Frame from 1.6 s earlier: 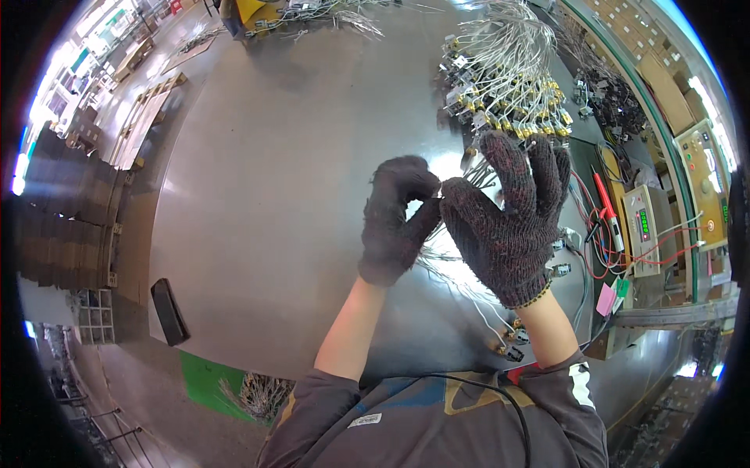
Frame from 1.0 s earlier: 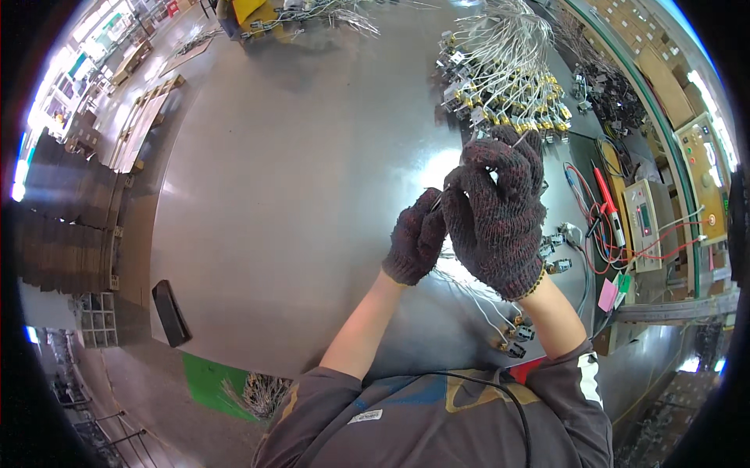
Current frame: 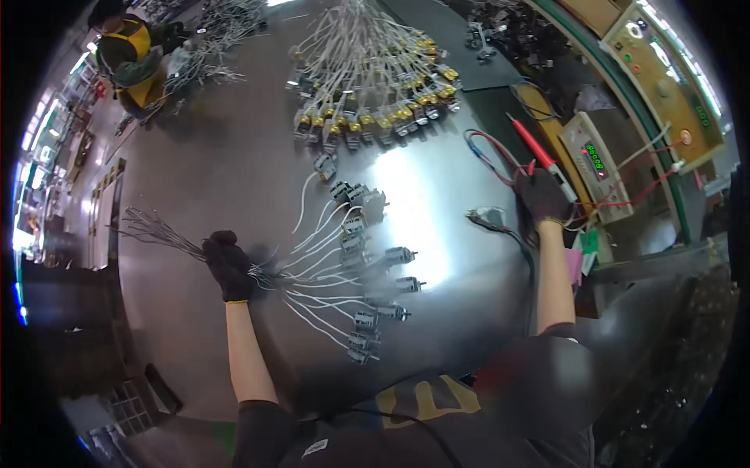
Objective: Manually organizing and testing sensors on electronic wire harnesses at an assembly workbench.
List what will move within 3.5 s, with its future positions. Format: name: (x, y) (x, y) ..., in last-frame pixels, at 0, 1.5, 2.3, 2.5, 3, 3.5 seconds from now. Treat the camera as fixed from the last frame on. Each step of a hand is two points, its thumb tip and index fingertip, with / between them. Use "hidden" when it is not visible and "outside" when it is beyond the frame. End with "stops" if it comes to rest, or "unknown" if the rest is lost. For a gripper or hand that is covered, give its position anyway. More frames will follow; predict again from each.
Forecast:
bundle of white wires with gray sensors: (281, 275) (314, 268) (311, 276) (313, 277) (319, 277) (310, 275)
red and black test clip with red lead: (546, 211) (292, 224) (271, 218) (275, 213) (264, 205) (258, 217)
left hand: (204, 238)/(228, 239) (294, 198)/(308, 175) (285, 183)/(298, 182) (296, 184)/(309, 182) (294, 184)/(310, 172) (295, 204)/(295, 173)
right hand: (522, 172)/(533, 176) (319, 223)/(328, 210) (305, 210)/(309, 194) (307, 203)/(310, 188) (299, 197)/(305, 184) (287, 203)/(301, 181)

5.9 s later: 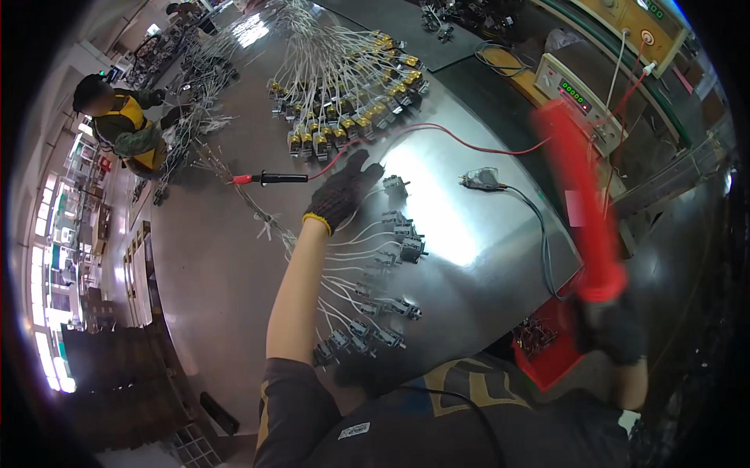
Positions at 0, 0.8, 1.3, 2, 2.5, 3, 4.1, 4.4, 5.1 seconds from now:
bundle of white wires with gray sensors: (322, 269) (307, 279) (306, 281) (317, 279) stops
large red test probe with gray handle: (589, 228) (482, 221) (437, 237) (349, 297) (524, 230) (528, 216) (516, 217) (516, 219) (506, 245)
left hand: (377, 177)/(364, 159) (382, 236)/(380, 224) (391, 275)/(390, 257) (409, 336)/(418, 331) (300, 403)/(318, 406) (321, 404)/(322, 403) stops
right hand: (552, 175)/(520, 169) (506, 267)/(475, 258) (467, 301)/(445, 277) (406, 363)/(389, 329) (571, 275)/(561, 226) (584, 231)/(561, 196) (569, 219)/(540, 186) (570, 222)/(542, 191) (563, 247)/(535, 216)

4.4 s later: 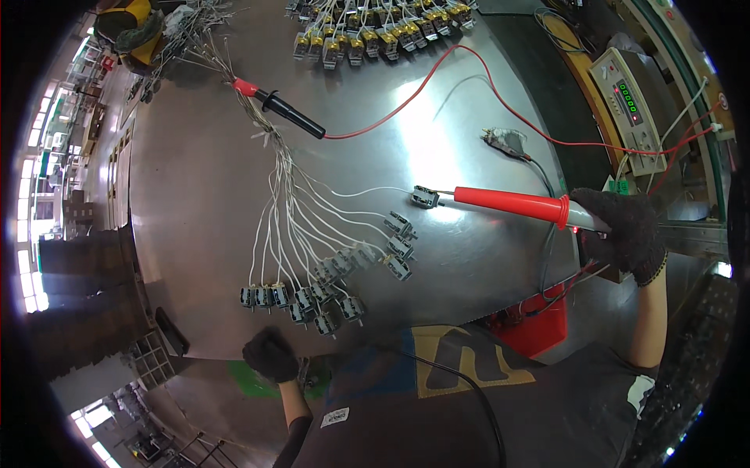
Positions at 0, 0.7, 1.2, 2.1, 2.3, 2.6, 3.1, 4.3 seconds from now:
large red test probe with gray handle: (537, 207) (515, 230) (515, 231) (524, 250) (520, 253) (520, 254) (523, 272) (517, 270)
right hand: (593, 239)/(580, 193) (576, 261)/(564, 217) (578, 259)/(563, 217) (583, 278)/(572, 235) (579, 282)/(567, 240) (568, 286)/(564, 240) (579, 300)/(570, 259) (577, 300)/(565, 254)

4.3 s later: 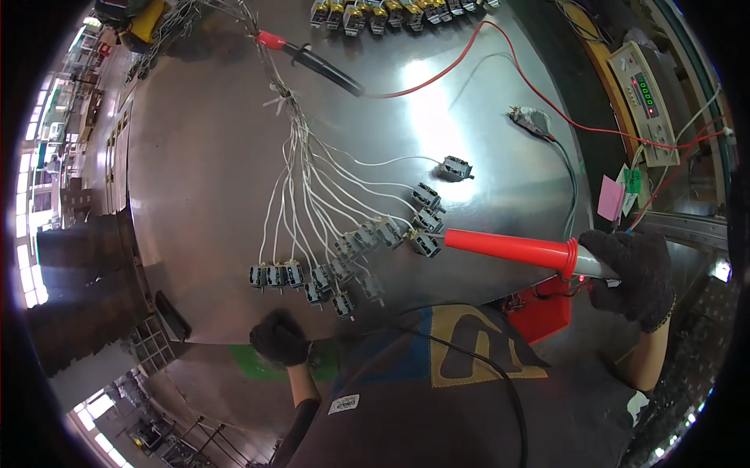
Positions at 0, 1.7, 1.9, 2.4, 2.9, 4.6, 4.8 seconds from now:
large red test probe with gray handle: (539, 254) (506, 240) (508, 243) (490, 240) hidden (491, 302) (492, 304)
right hand: (597, 288)/(589, 240) (582, 270)/(558, 205) (595, 275)/(564, 214) (589, 280)/(546, 201) unknown

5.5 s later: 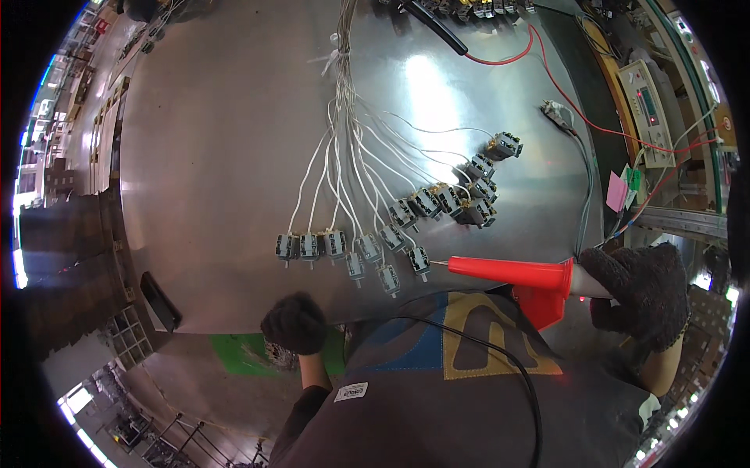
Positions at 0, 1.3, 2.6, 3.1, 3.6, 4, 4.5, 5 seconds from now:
large red test probe with gray handle: (541, 275) (541, 277) (529, 245) (535, 254) (520, 279) (515, 284) (517, 285) (521, 280)
right hand: (599, 314)/(590, 257) (600, 313)/(590, 260) (598, 282)/(578, 218) (610, 285)/(591, 232) (594, 306)/(573, 256) (591, 311)/(571, 262) (591, 315)/(570, 259) (599, 307)/(576, 255)

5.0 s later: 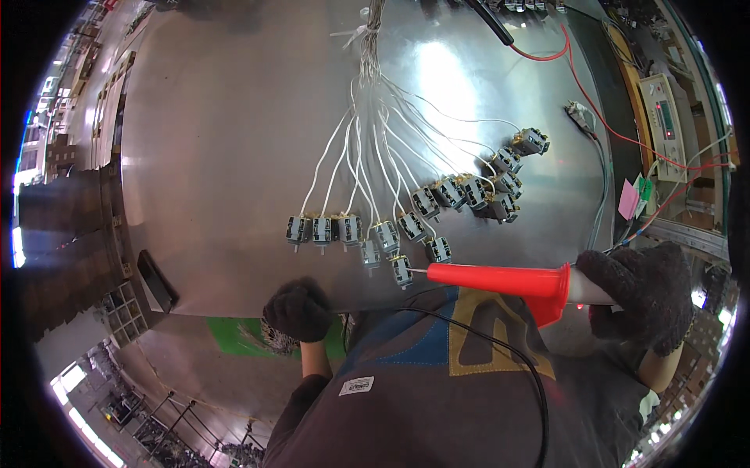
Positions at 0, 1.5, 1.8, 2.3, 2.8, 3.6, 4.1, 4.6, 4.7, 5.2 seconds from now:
large red test probe with gray handle: (533, 282) (529, 257) (523, 276) (511, 271) (513, 267) (500, 248) (506, 265) (483, 244) (477, 242) (499, 243)
left hand: (302, 291)/(302, 289) (311, 295)/(303, 288) (309, 297)/(303, 289) (311, 297)/(306, 291) (311, 297)/(306, 290) (310, 304)/(309, 295) (315, 298)/(313, 292) unknown
right hand: (606, 316)/(591, 262) (609, 296)/(590, 238) (603, 315)/(586, 252) (592, 306)/(571, 249) (592, 304)/(572, 244) (589, 290)/(556, 222) (600, 298)/(569, 239) (586, 294)/(543, 217) (579, 284)/(533, 212) (624, 292)/(601, 234)

